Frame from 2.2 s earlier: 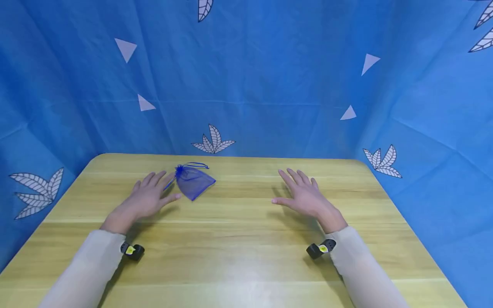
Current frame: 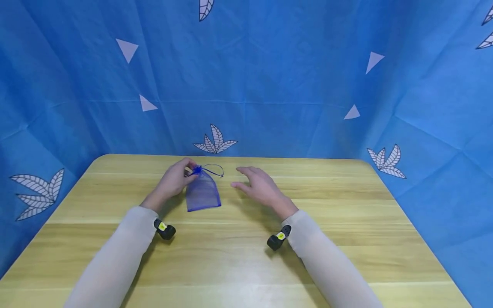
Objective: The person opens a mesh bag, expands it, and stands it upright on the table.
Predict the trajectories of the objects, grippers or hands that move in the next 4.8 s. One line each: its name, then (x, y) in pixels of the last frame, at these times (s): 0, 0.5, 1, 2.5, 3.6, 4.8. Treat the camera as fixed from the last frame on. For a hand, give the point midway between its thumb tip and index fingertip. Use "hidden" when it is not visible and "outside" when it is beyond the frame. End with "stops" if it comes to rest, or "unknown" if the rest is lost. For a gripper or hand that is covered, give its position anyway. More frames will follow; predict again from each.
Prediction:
blue mesh drawstring bag: (203, 191) (217, 191) (226, 193) (235, 195) (240, 199) (244, 203)
left hand: (199, 171) (215, 170) (226, 172) (235, 174) (235, 176) (237, 183)
right hand: (237, 175) (232, 176) (233, 177) (246, 179) (251, 182) (251, 184)

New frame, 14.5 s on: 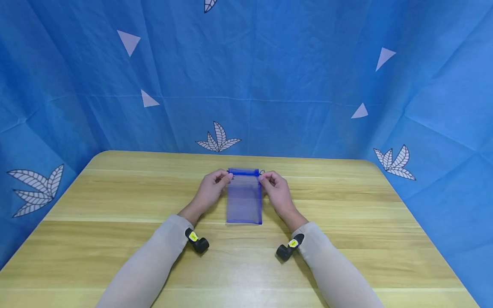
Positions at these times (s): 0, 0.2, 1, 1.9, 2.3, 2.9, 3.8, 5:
blue mesh drawstring bag: (244, 198) (238, 194) (234, 205) (235, 205) (235, 205) (240, 214) (249, 221) (251, 211)
left hand: (233, 177) (231, 174) (236, 179) (236, 180) (236, 178) (242, 181) (240, 197) (240, 183)
right hand: (261, 178) (262, 177) (253, 181) (261, 188) (257, 187) (259, 190) (264, 195) (263, 182)

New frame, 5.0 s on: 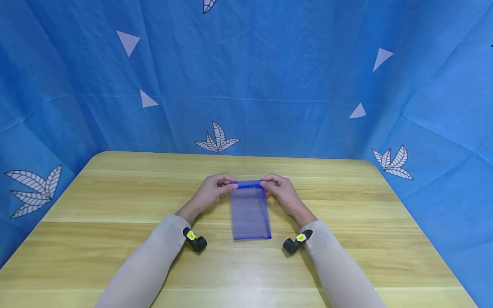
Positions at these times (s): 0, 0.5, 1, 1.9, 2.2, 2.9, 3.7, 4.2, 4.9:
blue mesh drawstring bag: (250, 211) (249, 209) (248, 208) (245, 204) (248, 204) (246, 201) (249, 199) (246, 196) (251, 193)

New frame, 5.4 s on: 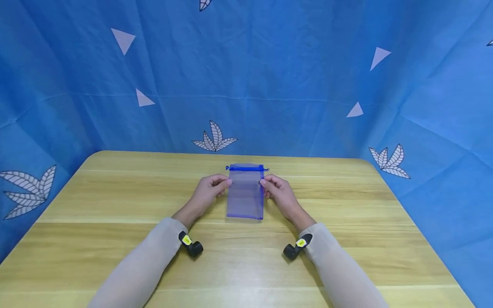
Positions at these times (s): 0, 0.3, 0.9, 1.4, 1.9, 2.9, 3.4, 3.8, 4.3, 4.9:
left hand: (234, 182) (232, 183) (236, 198) (232, 196) (230, 192) (235, 199) (231, 193) (233, 196) (234, 196) (229, 184)
right hand: (262, 182) (261, 188) (267, 187) (264, 190) (261, 194) (262, 195) (264, 192) (261, 194) (262, 193) (264, 186)

